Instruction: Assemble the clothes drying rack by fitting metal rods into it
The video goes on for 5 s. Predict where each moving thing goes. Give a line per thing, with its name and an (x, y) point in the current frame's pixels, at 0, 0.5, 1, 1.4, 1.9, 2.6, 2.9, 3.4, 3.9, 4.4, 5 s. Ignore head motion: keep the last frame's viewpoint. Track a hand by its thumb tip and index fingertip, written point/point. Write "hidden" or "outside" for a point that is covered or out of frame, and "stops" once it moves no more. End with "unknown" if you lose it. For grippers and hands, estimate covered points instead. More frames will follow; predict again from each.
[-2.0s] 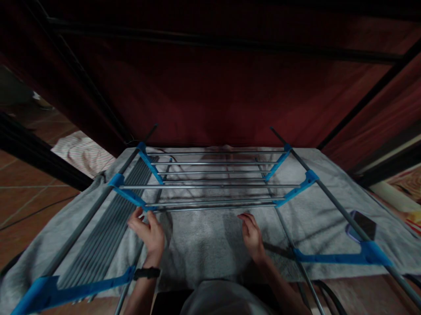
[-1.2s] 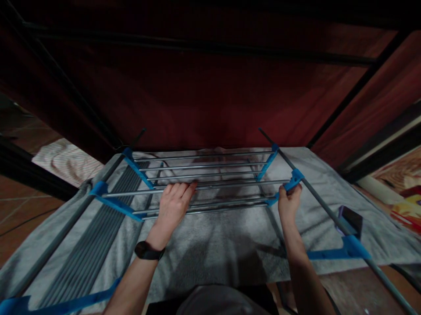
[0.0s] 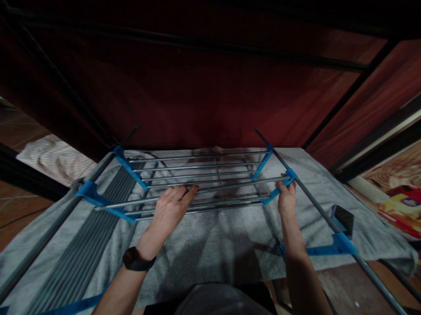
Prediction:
silver metal rod: (201, 191) (199, 191) (199, 189) (199, 189) (198, 190) (199, 189) (199, 189) (199, 188) (205, 186) (208, 186) (211, 186)
left hand: (192, 195)/(197, 189) (193, 195)/(198, 189) (195, 193)/(198, 186) (195, 193)/(198, 185) (193, 192)/(196, 185) (193, 190)/(197, 184) (193, 191)/(198, 184) (195, 192)/(198, 185) (188, 195)/(197, 186) (104, 219)/(92, 214) (103, 197)/(110, 196)
right hand: (279, 182)/(281, 175) (278, 182)/(281, 176) (289, 183)/(275, 186) (283, 181)/(278, 191) (283, 183)/(277, 188) (303, 171)/(285, 170) (303, 172)/(284, 167) (299, 179)/(287, 174) (239, 203)/(236, 193) (236, 192)/(234, 183) (231, 189)/(231, 183)

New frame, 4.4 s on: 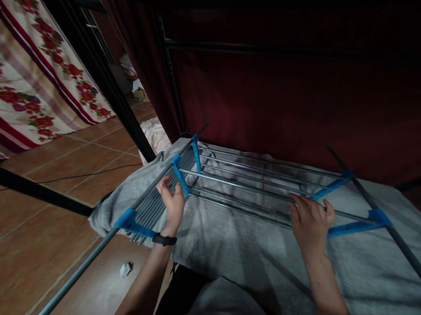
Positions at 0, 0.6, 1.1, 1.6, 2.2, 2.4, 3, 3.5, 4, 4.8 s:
silver metal rod: (252, 189) (255, 190) (256, 192) (254, 192) (255, 193) (254, 192) (255, 188) (256, 188) (261, 189) (261, 189)
left hand: (177, 184)/(172, 178) (182, 168)/(183, 169) stops
right hand: (291, 206)/(290, 196) (285, 201)/(285, 195) (280, 204)/(283, 201) (283, 205)/(285, 200) (285, 207)/(286, 200) (284, 206)/(284, 199) (282, 198)/(279, 193) (303, 204)/(296, 193) (344, 215)/(366, 220) (362, 216)/(372, 218)

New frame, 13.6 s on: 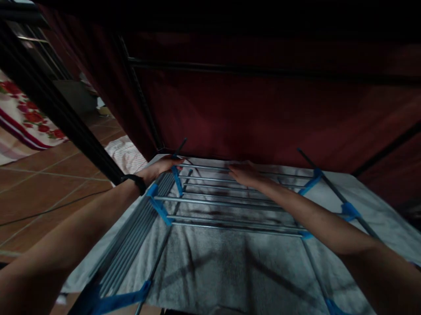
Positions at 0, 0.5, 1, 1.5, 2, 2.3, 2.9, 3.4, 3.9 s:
left hand: (188, 160)/(185, 163) (206, 168)/(204, 170) (206, 166)/(206, 168) (205, 167)/(203, 169) stops
right hand: (231, 173)/(228, 171) (248, 175)/(244, 172) (314, 154)/(313, 159) (306, 166)/(305, 167) (303, 169)/(308, 169) (302, 167)/(308, 168) (302, 167)/(308, 168) (301, 173)/(306, 170) (300, 171)/(306, 170)

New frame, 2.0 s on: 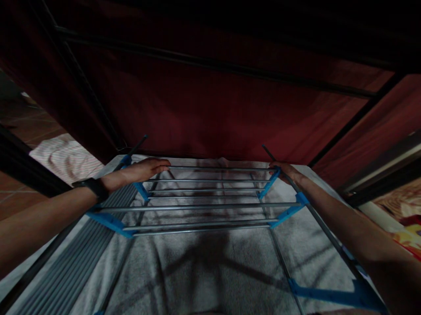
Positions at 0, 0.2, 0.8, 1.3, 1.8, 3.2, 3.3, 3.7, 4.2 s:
right hand: (268, 165)/(272, 165) (267, 163)/(272, 164) (267, 163)/(272, 164) (266, 168)/(270, 166) (266, 167)/(270, 166) (256, 166)/(252, 165) (243, 176)/(237, 175) (208, 188)/(207, 186) (206, 186)/(209, 189)

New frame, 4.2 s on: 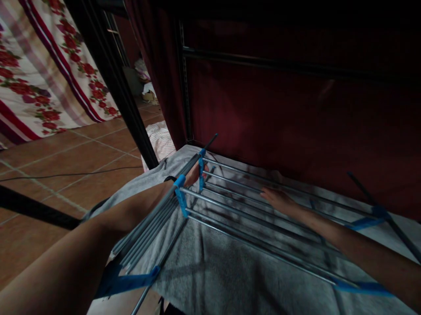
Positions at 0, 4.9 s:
right hand: (261, 196)/(263, 200) (340, 297)/(331, 290)

